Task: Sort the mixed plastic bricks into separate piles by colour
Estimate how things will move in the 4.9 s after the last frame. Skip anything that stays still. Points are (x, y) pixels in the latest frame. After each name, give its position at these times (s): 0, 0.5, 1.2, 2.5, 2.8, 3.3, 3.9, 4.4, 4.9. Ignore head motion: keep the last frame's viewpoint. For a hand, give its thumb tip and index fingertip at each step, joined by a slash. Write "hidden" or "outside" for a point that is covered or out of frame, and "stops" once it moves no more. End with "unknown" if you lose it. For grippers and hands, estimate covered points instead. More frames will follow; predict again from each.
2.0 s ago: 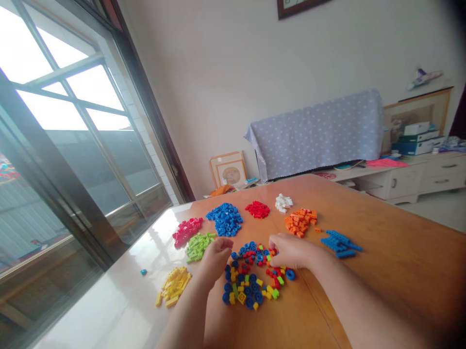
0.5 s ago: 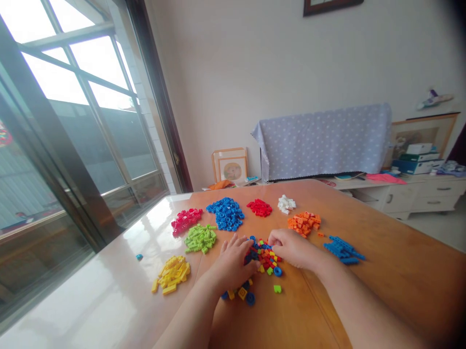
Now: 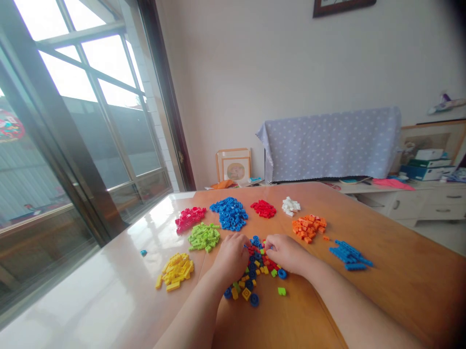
small red brick: hidden hidden hidden hidden hidden (261, 250) (256, 241) stops
left hand: (243, 251)/(251, 249) (238, 250)/(244, 248) (249, 252)/(253, 251) (247, 252)/(250, 251) (246, 252)/(249, 252) (247, 248)/(251, 244) (262, 244)/(263, 241) (259, 238)/(259, 239) (260, 238)/(259, 242)
right hand: (270, 252)/(268, 253) (276, 253)/(272, 253) (283, 251)/(279, 251) (273, 255)/(270, 257) (274, 256)/(269, 256) (269, 248)/(268, 248) (260, 243)/(259, 242) stops

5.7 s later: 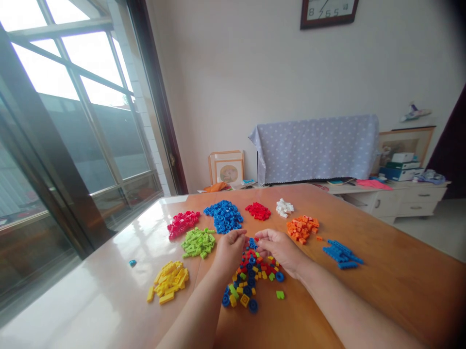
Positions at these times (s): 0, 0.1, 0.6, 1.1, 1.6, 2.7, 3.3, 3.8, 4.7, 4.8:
small red brick: (256, 239) (256, 239) (259, 224) (260, 208) hidden hidden hidden hidden hidden hidden
left hand: (248, 236)/(248, 233) (240, 233)/(242, 232) (224, 230)/(228, 229) (222, 229)/(226, 229) (226, 232)/(230, 233) (230, 251)/(237, 246) (228, 253)/(234, 246) (228, 255)/(233, 249) (232, 239)/(227, 239) (231, 238)/(226, 238)
right hand: (259, 243)/(257, 239) (258, 243)/(257, 240) (261, 228)/(261, 228) (261, 213)/(259, 212) (267, 224)/(265, 223) (255, 288)/(249, 270) (270, 253)/(264, 252) (267, 246)/(263, 246) (268, 240)/(264, 241) (269, 239)/(266, 240)

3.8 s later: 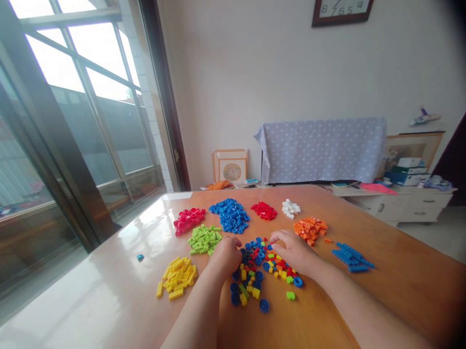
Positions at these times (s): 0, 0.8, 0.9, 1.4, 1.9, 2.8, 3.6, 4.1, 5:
pile of mixed-colour bricks: (261, 269) (261, 269) (261, 269) (261, 269) (261, 269) (270, 265) (264, 273) stops
left hand: (237, 254)/(241, 248) (241, 237)/(236, 237) (240, 237)/(234, 237) (239, 230)/(236, 229) (236, 227)/(235, 226) (258, 279)/(252, 245) (248, 256)/(254, 252) (239, 253)/(246, 250) (247, 279)/(245, 268)
right hand: (276, 245)/(272, 245) (278, 240)/(274, 240) (279, 239)/(276, 240) (286, 232)/(282, 235) (287, 229)/(284, 232) (286, 275)/(280, 250) (281, 254)/(276, 253) (302, 290)/(297, 276) (262, 292)/(261, 285)

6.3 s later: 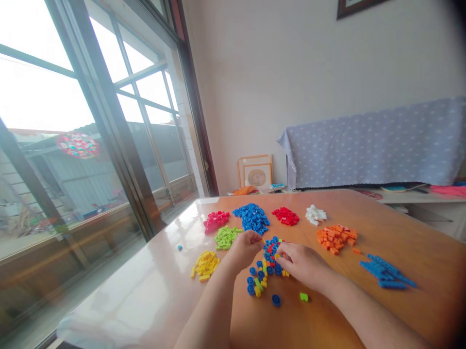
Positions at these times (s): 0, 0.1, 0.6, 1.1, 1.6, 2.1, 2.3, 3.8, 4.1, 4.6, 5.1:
small yellow brick: hidden hidden (278, 257) (278, 255) (272, 255) (247, 250) (219, 247) hidden hidden hidden hidden
right hand: (280, 258)/(283, 261) (280, 259)/(283, 262) (282, 258)/(285, 263) (281, 257)/(284, 260) (277, 261)/(277, 260) (276, 265)/(272, 258) (277, 261)/(273, 258) (282, 255)/(280, 254) (289, 246)/(288, 250) (292, 257)/(292, 260) (291, 256)/(289, 259)

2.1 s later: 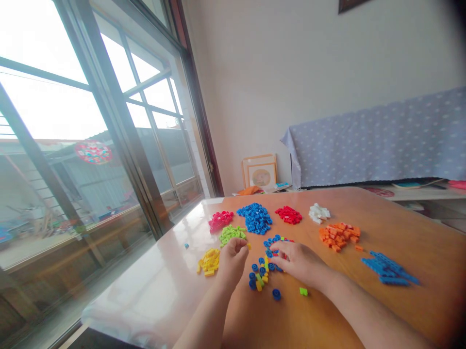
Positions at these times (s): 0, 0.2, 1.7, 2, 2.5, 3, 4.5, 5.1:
small yellow brick: (248, 246) (222, 244) hidden hidden hidden hidden hidden hidden
small blue brick: hidden hidden hidden hidden hidden hidden (280, 239) (275, 224)
left hand: (246, 250)/(247, 248) (221, 245)/(222, 242) (198, 258)/(199, 255) (209, 247)/(209, 240) (259, 249)/(266, 247) (252, 253)/(260, 251) (257, 251)/(261, 252) (258, 250)/(261, 252)
right hand: (276, 260)/(273, 254) (277, 257)/(274, 254) (282, 252)/(281, 251) (289, 242)/(288, 247) (293, 253)/(293, 256) (292, 252)/(289, 256) (280, 243)/(283, 240) (275, 225)/(276, 225)

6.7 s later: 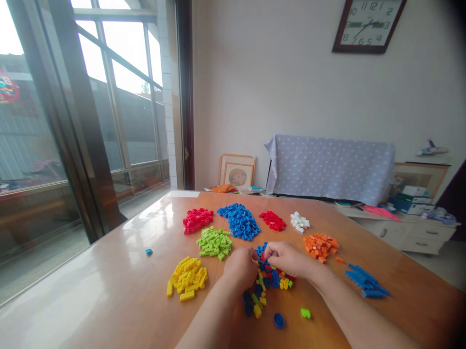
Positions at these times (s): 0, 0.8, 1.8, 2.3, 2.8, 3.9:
right hand: (272, 262)/(268, 261) (266, 263)/(263, 264) (266, 262)/(267, 265) (275, 264)/(270, 264) (273, 263)/(271, 264) (273, 249)/(265, 246)

